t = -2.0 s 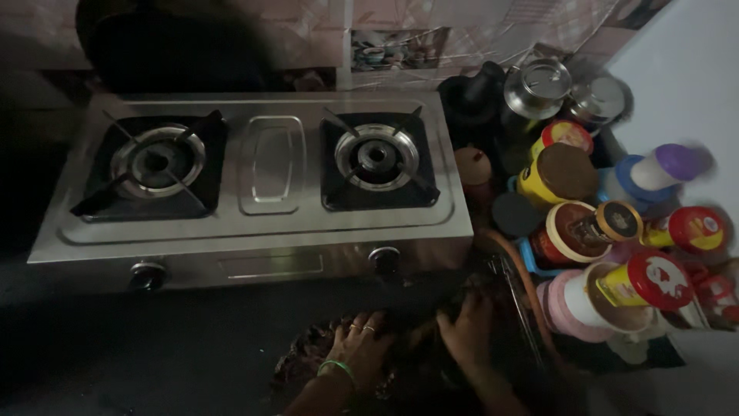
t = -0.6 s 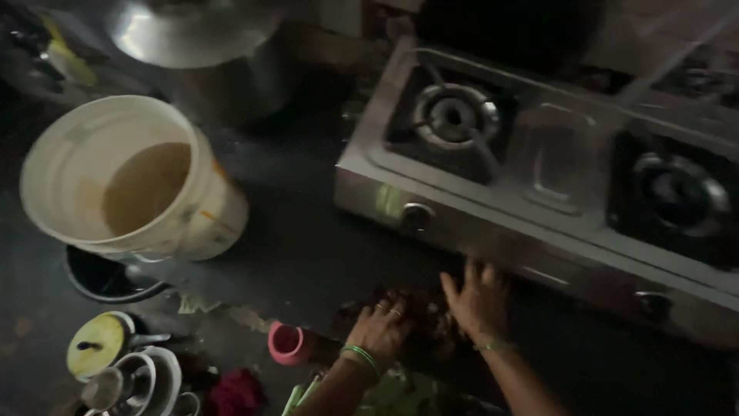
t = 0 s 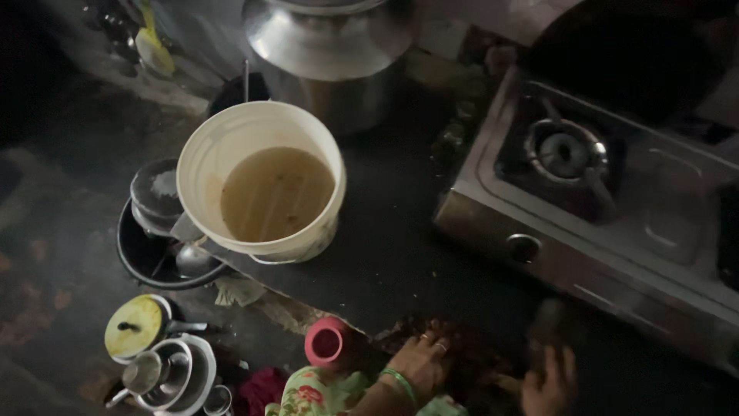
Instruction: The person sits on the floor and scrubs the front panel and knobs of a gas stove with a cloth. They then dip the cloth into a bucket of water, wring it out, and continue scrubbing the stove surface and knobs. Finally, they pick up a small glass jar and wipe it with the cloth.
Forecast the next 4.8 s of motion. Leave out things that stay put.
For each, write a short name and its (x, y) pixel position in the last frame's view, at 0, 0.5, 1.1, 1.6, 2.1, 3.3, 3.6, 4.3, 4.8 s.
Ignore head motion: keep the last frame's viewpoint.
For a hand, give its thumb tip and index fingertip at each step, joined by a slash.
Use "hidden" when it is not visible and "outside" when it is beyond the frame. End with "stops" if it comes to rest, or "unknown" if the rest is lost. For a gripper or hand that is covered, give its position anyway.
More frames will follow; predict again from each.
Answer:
dark brown patterned cloth: (468, 364) (388, 330) (244, 281) (245, 160) (283, 198) (304, 193) (284, 33) (290, 125) (303, 140)
left hand: (431, 376)/(436, 368) (359, 345)/(367, 332) (189, 312)/(192, 286) (205, 137)/(197, 108) (246, 177)/(256, 159) (281, 181)/(287, 146) (299, 173)/(303, 158) (311, 190)/(309, 159) (295, 144)/(301, 137)
right hand: (530, 360)/(542, 343) (426, 311)/(429, 284) (307, 267)/(267, 235) (265, 191)/(274, 188) (321, 250)/(318, 253) (314, 148)/(301, 149) outside (299, 40)/(287, 45) (305, 17)/(291, 4)

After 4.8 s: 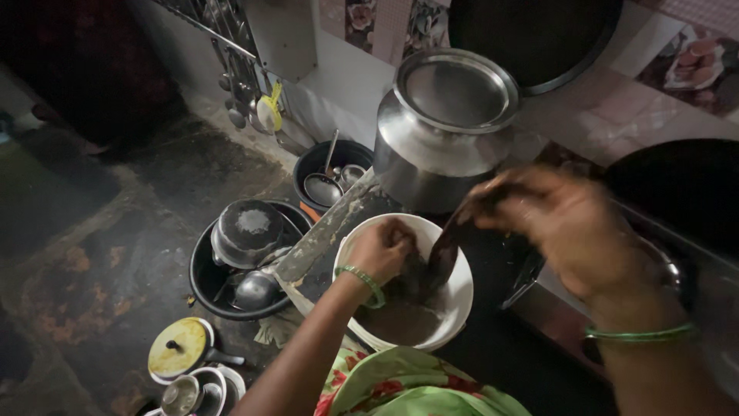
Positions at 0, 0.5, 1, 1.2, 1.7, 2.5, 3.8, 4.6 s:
dark brown patterned cloth: (439, 257) (411, 273) (446, 227) (466, 179) (481, 204) (404, 277) (415, 258) (506, 168)
left hand: (407, 245)/(411, 238) (400, 274)/(403, 249) (422, 267)/(424, 234) (408, 261)/(406, 231) (386, 259)/(382, 244) (405, 236)/(402, 246) (392, 280)/(391, 263) (398, 280)/(395, 268)
right hand: (500, 200)/(482, 183) (401, 302)/(397, 297) (493, 180)/(473, 183) (535, 64)/(512, 65) (543, 135)/(524, 129) (394, 279)/(384, 240) (439, 240)/(435, 215) (534, 105)/(519, 87)

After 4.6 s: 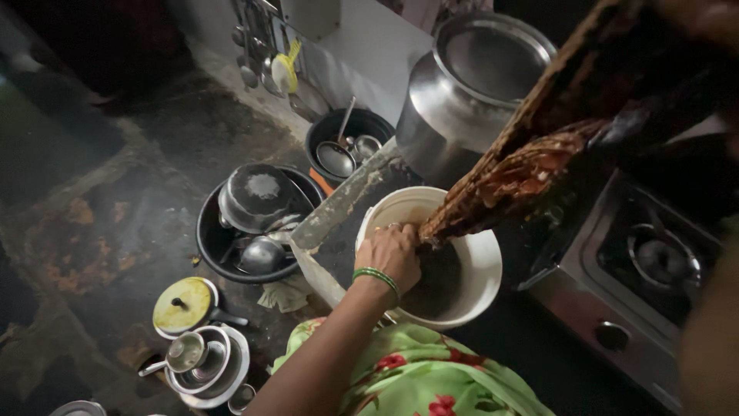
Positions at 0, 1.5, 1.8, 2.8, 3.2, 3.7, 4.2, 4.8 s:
dark brown patterned cloth: (554, 144) (410, 257) (412, 257) (406, 268) (506, 166) (425, 249) (458, 232) (429, 247)
left hand: (410, 250)/(408, 238) (398, 254)/(398, 244) (399, 253)/(394, 244) (394, 252)/(394, 245) (398, 257)/(399, 246) (402, 266)/(397, 252) (398, 255)/(399, 246) (398, 253)/(398, 234)
right hand: (621, 71)/(605, 49) (408, 239)/(409, 228) (414, 250)/(411, 248) (414, 285)/(408, 278) (607, 126)/(554, 101) (436, 227)/(426, 221) (512, 203)/(471, 201) (461, 225)/(434, 221)

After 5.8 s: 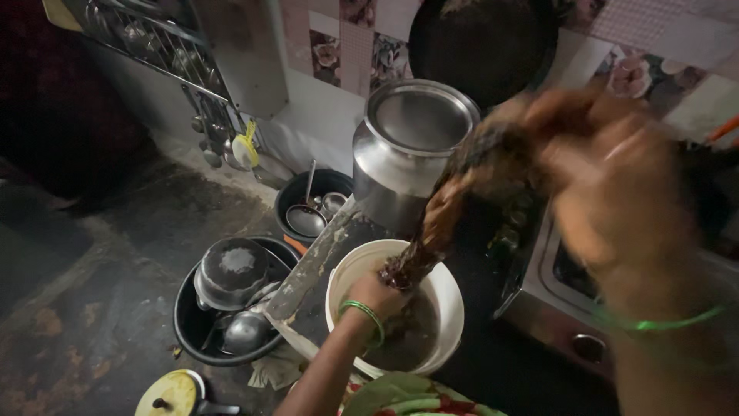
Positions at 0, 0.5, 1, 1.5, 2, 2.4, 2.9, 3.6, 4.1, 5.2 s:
dark brown patterned cloth: (445, 208) (413, 297) (411, 299) (424, 272) (411, 269) (405, 278) (411, 274) (408, 285) (404, 281) (411, 279)
left hand: (415, 289)/(397, 279) (413, 307)/(407, 280) (413, 310)/(405, 299) (453, 232)/(433, 201) (350, 258)/(348, 252) (375, 257)/(407, 258) (353, 242)/(400, 262) (396, 264)/(424, 282) (429, 309)/(400, 306) (437, 293)/(430, 295)
right hand: (552, 149)/(544, 130) (437, 289)/(428, 279) (429, 293)/(430, 265) (390, 297)/(395, 271) (436, 266)/(423, 234) (422, 303)/(401, 266) (438, 261)/(427, 224) (417, 230)/(400, 229) (384, 255)/(390, 246) (399, 243)/(394, 233)

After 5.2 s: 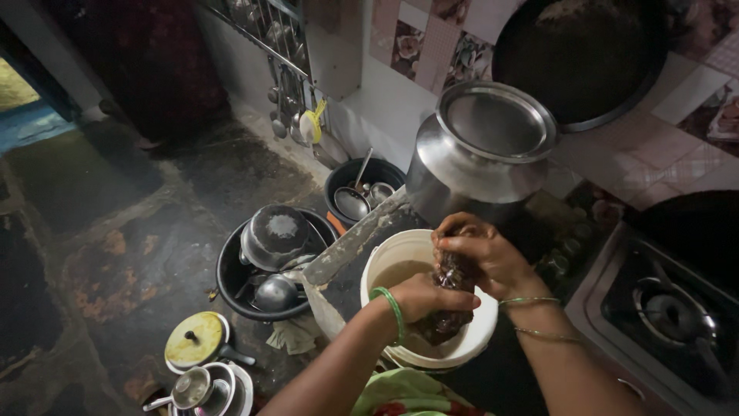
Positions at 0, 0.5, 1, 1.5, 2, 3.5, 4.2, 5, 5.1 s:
dark brown patterned cloth: (450, 283) (440, 280) (433, 272) (444, 290) (439, 289) (466, 270) (471, 286) (452, 290) (447, 287)
left hand: (474, 304)/(465, 305) (461, 303)/(437, 292) (444, 296)/(448, 289) (455, 297)/(472, 307) (454, 309)/(447, 306) (462, 349)/(452, 248) (454, 296)/(491, 310) (468, 318)/(441, 287) (465, 317)/(437, 282)
right hand: (446, 244)/(443, 232) (430, 251)/(429, 242) (456, 237)/(440, 221) (456, 243)/(441, 223) (424, 254)/(418, 246) (496, 214)/(486, 229) (537, 240)/(476, 199) (436, 254)/(429, 251) (434, 256)/(427, 252)

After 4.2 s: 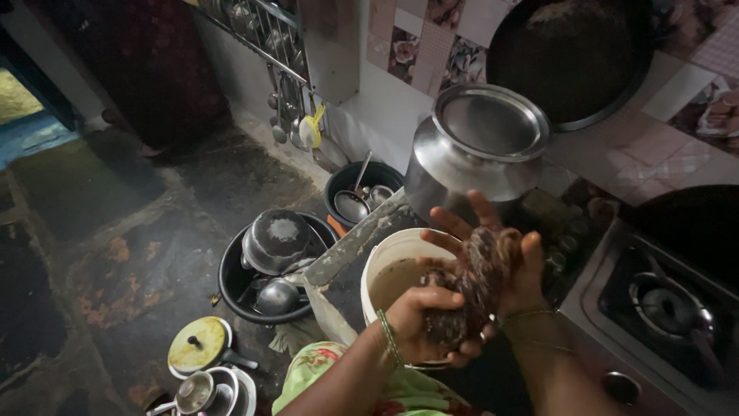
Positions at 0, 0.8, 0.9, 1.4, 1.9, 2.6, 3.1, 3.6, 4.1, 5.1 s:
dark brown patterned cloth: (471, 287) (454, 291) (449, 289) (444, 292) (438, 286) (458, 290) (513, 353) outside outside outside
left hand: (454, 297)/(492, 310) (471, 319)/(443, 289) (468, 318)/(439, 284) (464, 313)/(429, 278) (449, 308)/(424, 267) (436, 286)/(442, 284) (488, 370)/(487, 332) outside/(595, 397) outside outside
right hand: (534, 238)/(473, 199) (436, 256)/(429, 253) (435, 258)/(428, 255) (438, 258)/(430, 254) (437, 255)/(434, 249) (506, 257)/(481, 269) (566, 367)/(558, 348) outside outside outside

